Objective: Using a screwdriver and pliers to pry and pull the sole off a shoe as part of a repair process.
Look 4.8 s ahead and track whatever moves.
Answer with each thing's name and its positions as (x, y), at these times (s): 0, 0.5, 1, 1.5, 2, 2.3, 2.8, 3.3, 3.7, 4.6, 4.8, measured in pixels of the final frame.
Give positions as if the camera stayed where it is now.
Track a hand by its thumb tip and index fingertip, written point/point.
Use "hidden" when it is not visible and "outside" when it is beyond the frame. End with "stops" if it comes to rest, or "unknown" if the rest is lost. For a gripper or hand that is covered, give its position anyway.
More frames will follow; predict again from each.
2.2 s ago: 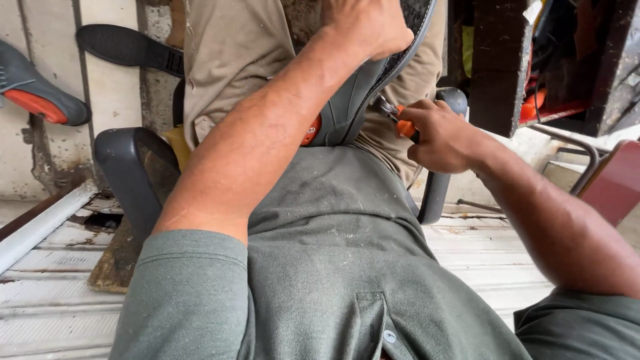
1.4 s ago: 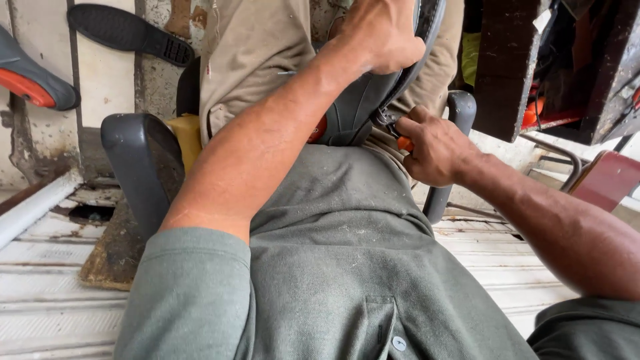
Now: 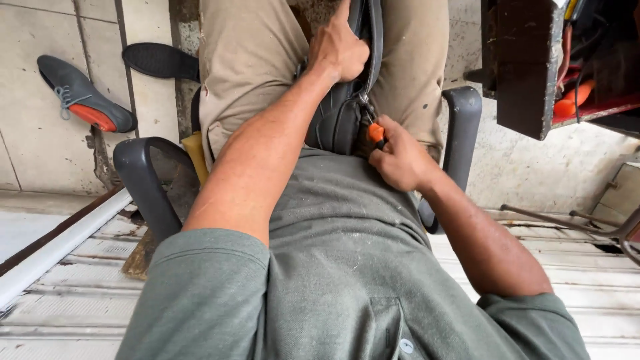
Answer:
grey lace-up shoe with orange last: (338, 95) (343, 97) (337, 90) (317, 24) outside outside (337, 47) (348, 48) (351, 51) (336, 65) (332, 72)
worn black shoe sole: (372, 50) (384, 60) (435, 99) (448, 38) (440, 44) outside (338, 3) outside outside (335, 23) (334, 32)
orange-handled pincer pliers: (373, 128) (393, 152) (419, 190) (418, 140) (420, 133) (395, 167) (395, 171) (395, 171) (395, 171) (397, 166) (568, 88)
left hand: (351, 50)/outside (353, 56)/(351, 8) (357, 66)/(337, 36) (333, 5)/outside outside outside (339, 14)/outside (352, 24)/(313, 24) (342, 20)/(313, 22) (318, 26)/(331, 33) (313, 30)/(327, 34)
right hand: (374, 159)/(373, 145) (393, 183)/(392, 170) (422, 217)/(418, 204) (417, 165)/(420, 124) (434, 152)/(422, 133) (406, 192)/(393, 169) (370, 95)/(425, 39) (414, 42)/(446, 25) (393, 31)/(425, 8) (397, 177)/(394, 174) (554, 101)/(553, 121)

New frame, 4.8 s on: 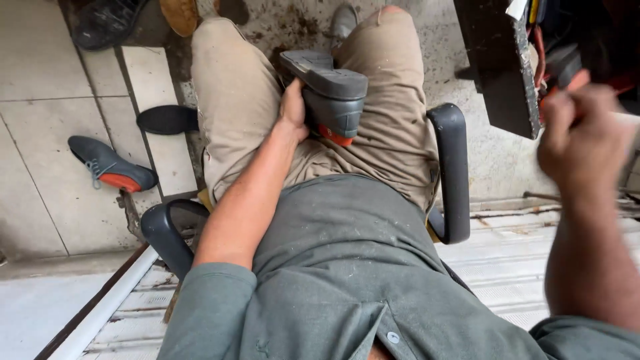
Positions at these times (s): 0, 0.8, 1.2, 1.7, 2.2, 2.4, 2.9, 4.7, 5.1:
grey lace-up shoe with orange last: (330, 108) (418, 85) (359, 114) (352, 113) (347, 100) (346, 86) (358, 69) (372, 136) (368, 134)
worn black shoe sole: (325, 73) (360, 48) (341, 83) (323, 97) (302, 100) (307, 90) (321, 92) hidden (139, 58)
orange-handled pincer pliers: (565, 85) (564, 50) stops
left hand: (306, 76)/(320, 75) (384, 226)/(379, 188) (358, 121)/(345, 22) (381, 42)/(365, 5) outside outside outside unknown
right hand: (553, 101)/(556, 120) (416, 98)/outside (331, 120)/(354, 21) (340, 70)/(359, 27) (328, 62)/(359, 25) (330, 55)/(361, 16) (349, 50)/(381, 5) (403, 185)/(418, 138) (395, 184)/(412, 136)

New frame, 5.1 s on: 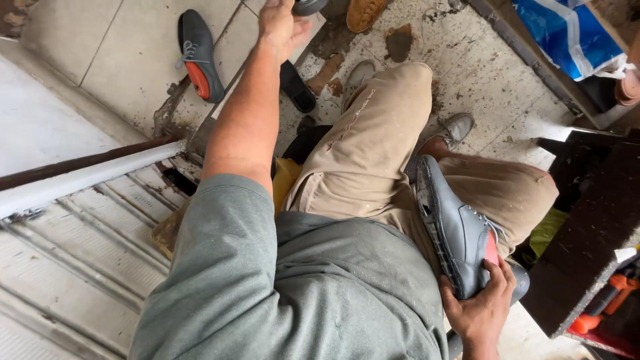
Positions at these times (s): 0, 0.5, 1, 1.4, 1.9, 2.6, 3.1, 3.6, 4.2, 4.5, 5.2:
grey lace-up shoe with orange last: (455, 228) (471, 197) (493, 205) (497, 216) (530, 224) (637, 315) (635, 304) (508, 223) (498, 244) (487, 231) (485, 205)
worn black shoe sole: (308, 5) (340, 8) (371, 11) stops
left hand: outside (456, 156)/(439, 98) (479, 222)/(510, 156) (505, 210)/(525, 140) (545, 200)/(560, 218) (575, 339)/outside (613, 342)/outside (438, 296)/(508, 298) (540, 248)/(604, 204) (511, 232)/(562, 172) (488, 201)/(508, 157)
right hand: (445, 280)/(491, 260) (469, 277)/(508, 264) (447, 255)/(461, 221) (491, 284)/(457, 235) (475, 316)/(629, 306) (564, 331)/outside (567, 312)/outside (486, 259)/(475, 233) (404, 306)/(500, 251) (420, 294)/(479, 244) (429, 232)/(407, 213)

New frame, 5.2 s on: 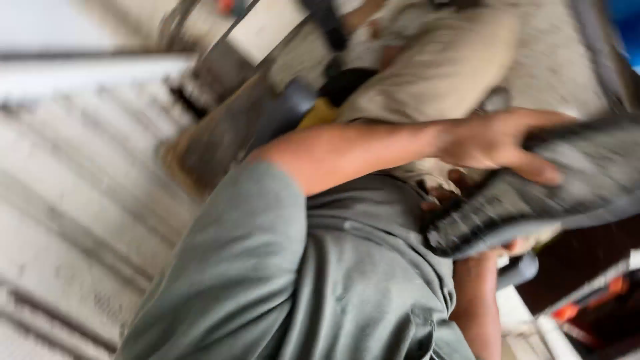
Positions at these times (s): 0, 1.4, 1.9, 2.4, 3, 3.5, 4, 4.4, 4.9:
grey lace-up shoe with orange last: (540, 185) hidden hidden hidden outside outside outside outside outside
second grey lace-up shoe with orange last: outside outside outside outside outside (524, 106) outside outside (603, 238)
new black rubber sole: (325, 22) outside outside outside stops
left hand: (557, 181)/(590, 137) outside outside outside (339, 3)/outside (452, 141)/(498, 88) (631, 302)/outside (615, 294)/(622, 242) (574, 261)/(586, 205)

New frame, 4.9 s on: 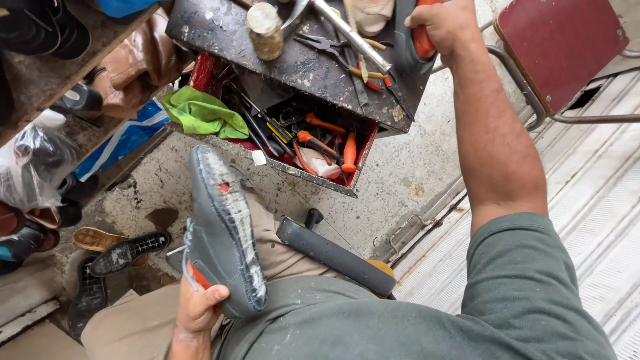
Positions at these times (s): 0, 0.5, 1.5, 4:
grey lace-up shoe with orange last: (416, 30) (411, 11) stops
second grey lace-up shoe with orange last: (224, 235) (294, 182) (275, 185) hidden
left hand: (225, 288)/(211, 238) (298, 243)/(273, 188) (323, 266)/(285, 207) outside

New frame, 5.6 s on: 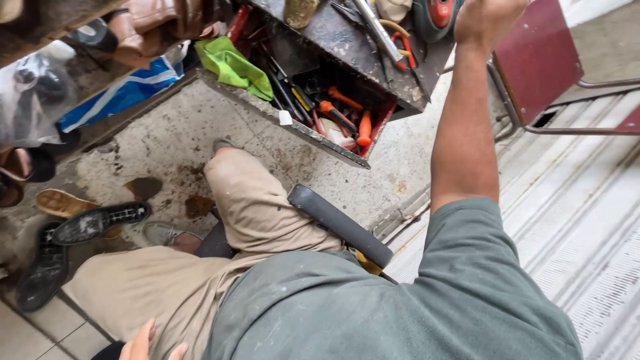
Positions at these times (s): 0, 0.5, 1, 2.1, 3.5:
second grey lace-up shoe with orange last: hidden outside (541, 2) (232, 251) (245, 237)
thin wooden glue brush: hidden outside (549, 70) hidden (288, 141)
wooden-handled wire brush: hidden hidden outside (248, 95) hidden
right hand: outside outside (548, 48)/(521, 37) (264, 134)/(269, 127) (266, 140)/(253, 145)

